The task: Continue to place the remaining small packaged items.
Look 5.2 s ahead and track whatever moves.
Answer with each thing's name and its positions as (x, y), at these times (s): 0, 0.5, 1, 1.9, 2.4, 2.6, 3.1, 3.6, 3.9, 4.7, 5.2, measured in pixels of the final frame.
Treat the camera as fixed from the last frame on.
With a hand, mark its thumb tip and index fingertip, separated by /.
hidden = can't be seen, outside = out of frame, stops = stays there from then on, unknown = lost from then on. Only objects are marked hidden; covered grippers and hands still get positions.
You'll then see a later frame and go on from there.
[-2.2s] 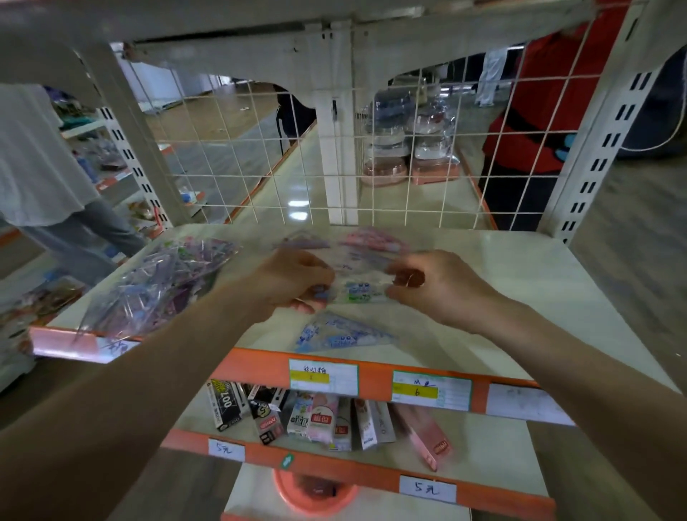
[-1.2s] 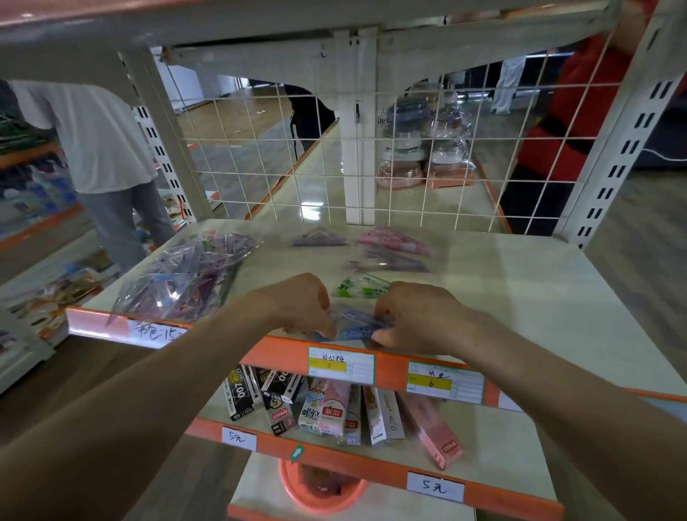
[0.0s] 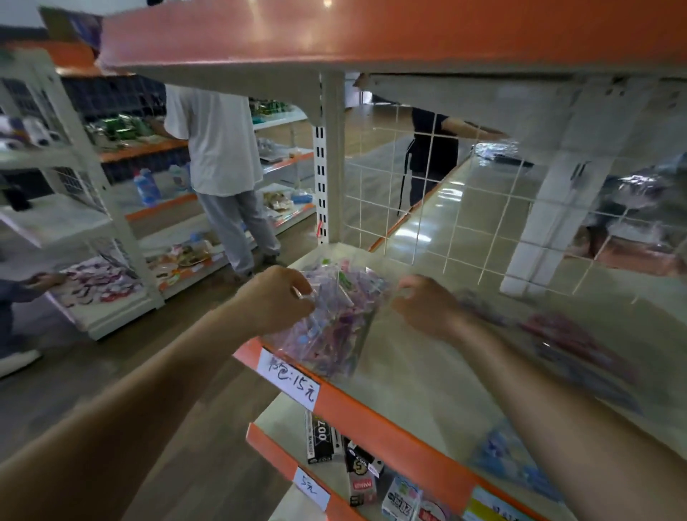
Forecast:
small clear set square: hidden hidden (355, 243) (304, 249) (301, 250) (299, 247) (379, 266) (466, 316) (464, 313) (390, 274) (388, 275)
small blue-patterned set square: hidden hidden hidden hidden (370, 287) (367, 277) (439, 265) (521, 347) (511, 347) (459, 317) (440, 329)
left hand: (314, 300)/(313, 289) (319, 281)/(318, 278) (347, 257)/(343, 249) (314, 264)/(317, 267) (312, 266)/(316, 270) (312, 262)/(316, 266) (388, 280)/(394, 286) (472, 336)/(487, 334) (485, 352)/(482, 335) (397, 297)/(409, 294) (396, 300)/(410, 295)
right hand: (392, 300)/(391, 297) (380, 292)/(387, 297) (370, 231)/(366, 235) (393, 281)/(394, 281) (377, 282)/(388, 283) (398, 263)/(397, 265) (477, 273)/(476, 263) (580, 366)/(576, 366) (565, 379)/(555, 357) (483, 335)/(493, 333) (475, 331)/(476, 335)

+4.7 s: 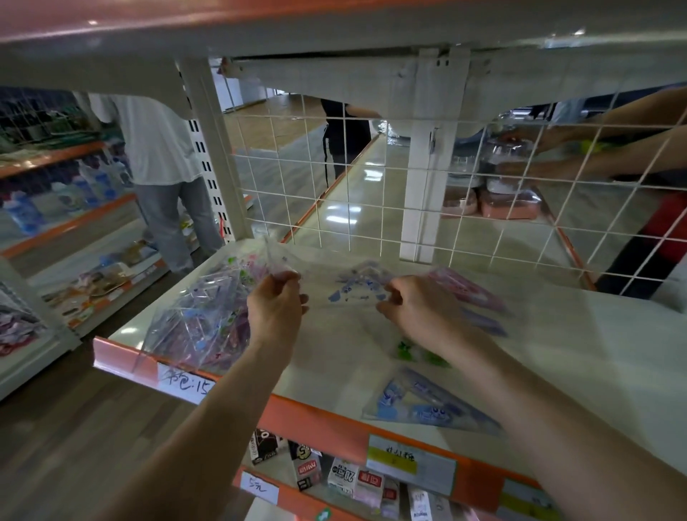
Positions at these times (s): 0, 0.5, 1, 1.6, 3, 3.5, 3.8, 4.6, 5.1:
small clear set square: (279, 260) (280, 262) (348, 269) (362, 254) (363, 272) (371, 275) stops
small blue-patterned set square: (360, 288) (349, 303) (359, 305) stops
left hand: (293, 281)/(301, 276) (294, 285)/(305, 277) (353, 285)/(357, 279) (354, 262)/(355, 264) (318, 267)/(321, 267) (232, 271)/(236, 274) (197, 272)/(203, 274) (183, 277)/(189, 272) (187, 313)/(184, 284)
right hand: (375, 300)/(386, 296) (374, 298)/(377, 302) (360, 269)/(357, 271) (372, 267)/(381, 246) (370, 280)/(378, 265) (269, 324)/(276, 298) (231, 325)/(248, 319) (212, 303)/(214, 316) (183, 330)/(222, 298)

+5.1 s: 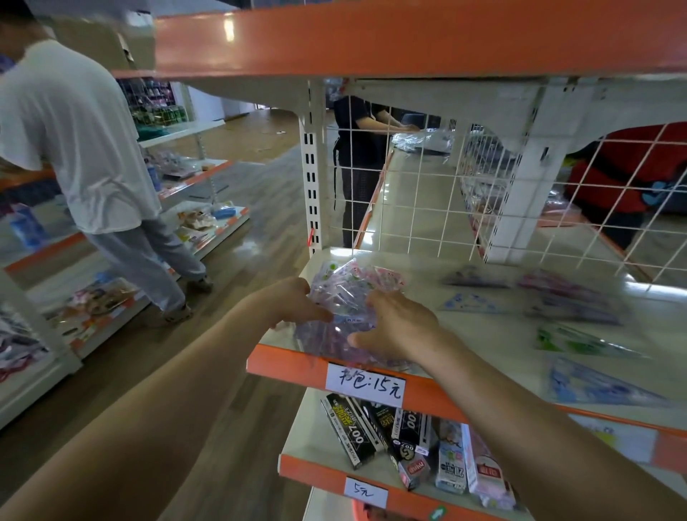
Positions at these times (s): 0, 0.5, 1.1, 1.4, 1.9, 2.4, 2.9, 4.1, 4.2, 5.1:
long clear set square: (313, 306) (294, 315) (366, 265) (336, 263) (325, 266) (339, 263) (375, 262) (487, 269) (484, 269) (459, 256)
small blue-patterned set square: hidden hidden hidden (358, 321) (364, 321) (395, 284) (480, 244) (478, 270) (475, 270) (463, 302)
left hand: (333, 316)/(309, 290) (295, 288)/(304, 278) (346, 268)/(346, 276) (320, 259)/(323, 261) (309, 262)/(314, 264) (319, 262)/(325, 262) (345, 258)/(336, 235) (460, 268)/(462, 280) (456, 267)/(460, 279) (411, 256)/(424, 257)
right hand: (347, 331)/(365, 300) (360, 330)/(373, 308) (377, 272)/(370, 267) (370, 323)/(377, 319) (377, 333)/(380, 317) (429, 277)/(421, 288) (512, 256)/(507, 257) (492, 279)/(501, 259) (488, 278)/(495, 257) (487, 303)/(503, 294)

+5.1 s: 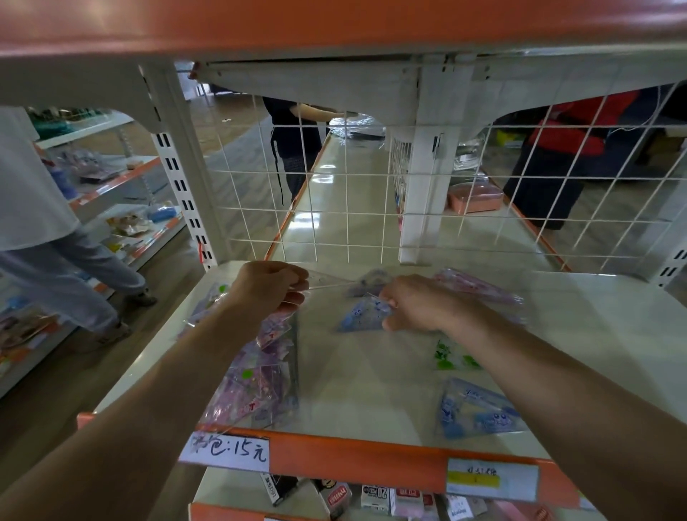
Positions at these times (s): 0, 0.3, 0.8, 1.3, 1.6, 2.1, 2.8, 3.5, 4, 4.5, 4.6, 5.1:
long clear set square: (322, 283) (327, 277) (395, 278) (462, 279) (462, 288) (438, 308) (461, 307) (484, 305) stops
long clear purplish set square: hidden hidden hidden hidden hidden hidden hidden (228, 345) (226, 317) (171, 325) (172, 322) (209, 312)
small green-patterned set square: hidden hidden hidden hidden hidden hidden hidden hidden hidden (264, 349) (266, 346) (298, 324)
left hand: (293, 275)/(306, 276) (292, 282)/(307, 269) (367, 279)/(372, 256) (442, 291)/(447, 266) (439, 301)/(446, 286) (401, 307)/(406, 292) (347, 306)/(350, 289) (187, 353)/(184, 335) (192, 323)/(199, 325) (197, 338)/(194, 340) (196, 339)/(196, 338) (211, 334)/(212, 336)
right hand: (385, 319)/(396, 310) (386, 316)/(394, 313) (440, 284)/(429, 272) (509, 302)/(499, 291) (510, 309)/(516, 310) (491, 318)/(493, 322) (412, 308)/(409, 292) (248, 358)/(275, 365) (254, 330)/(253, 343) (233, 370)/(272, 370) (239, 370)/(269, 380) (301, 333)/(302, 334)

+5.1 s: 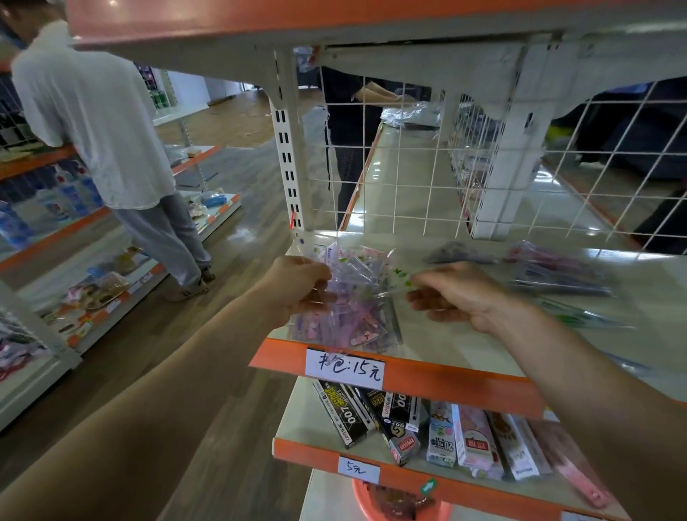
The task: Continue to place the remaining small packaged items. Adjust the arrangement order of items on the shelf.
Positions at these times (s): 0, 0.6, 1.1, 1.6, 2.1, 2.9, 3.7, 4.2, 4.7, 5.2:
long clear purplish set square: (327, 258) (387, 243) (523, 263) (487, 251) (431, 241) (459, 251) (639, 252) (627, 251) (573, 265) (556, 269)
small green-patterned set square: (392, 279) (442, 243) (543, 239) (509, 240) (452, 309) (442, 317) stops
left hand: (329, 276)/(329, 278) (384, 263)/(399, 261) (502, 251)/(509, 257) (477, 250)/(481, 257) (420, 256)/(434, 258) (435, 267)/(429, 219) (566, 236)/(574, 236) (558, 254)/(563, 258) (513, 268)/(515, 271) (501, 265)/(498, 263)
right hand: (407, 279)/(405, 282) (487, 247)/(484, 243) (606, 253)/(605, 246) (545, 255)/(556, 252) (490, 312)/(489, 299) (488, 276)/(483, 272) (641, 231)/(625, 223) (637, 265)/(622, 260) (584, 277)/(586, 279) (575, 280)/(563, 285)

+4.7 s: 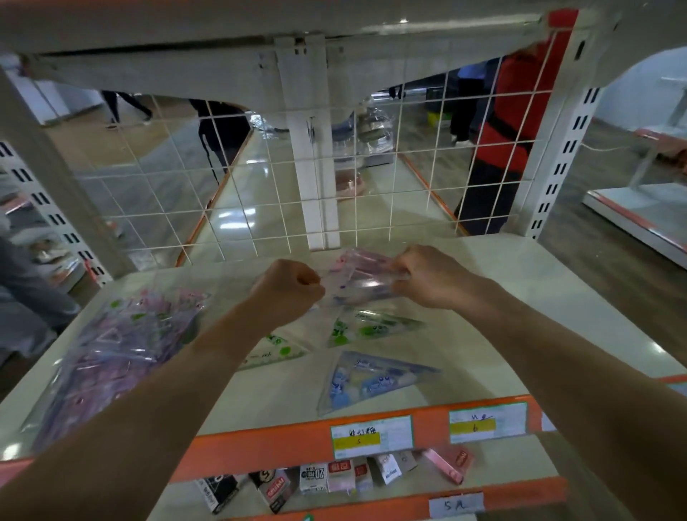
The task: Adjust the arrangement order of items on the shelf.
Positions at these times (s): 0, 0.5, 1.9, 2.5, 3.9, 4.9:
long clear purplish set square: (360, 279) (350, 285) (346, 292) stops
clear plastic-wrapped set square: hidden hidden hidden hidden (119, 348) (35, 296)
clear pink-patterned set square: hidden hidden hidden hidden (163, 344) (104, 295)
left hand: (319, 288)/(323, 290) (311, 285)/(313, 282) (89, 337)/(96, 324) (126, 341)/(117, 317) (85, 325)/(99, 320) (95, 305)/(101, 316)
right hand: (389, 282)/(395, 282) (384, 285)/(377, 291) (180, 310)/(176, 311) (176, 355)/(190, 344) (172, 349)/(176, 361) (116, 326)/(114, 321)

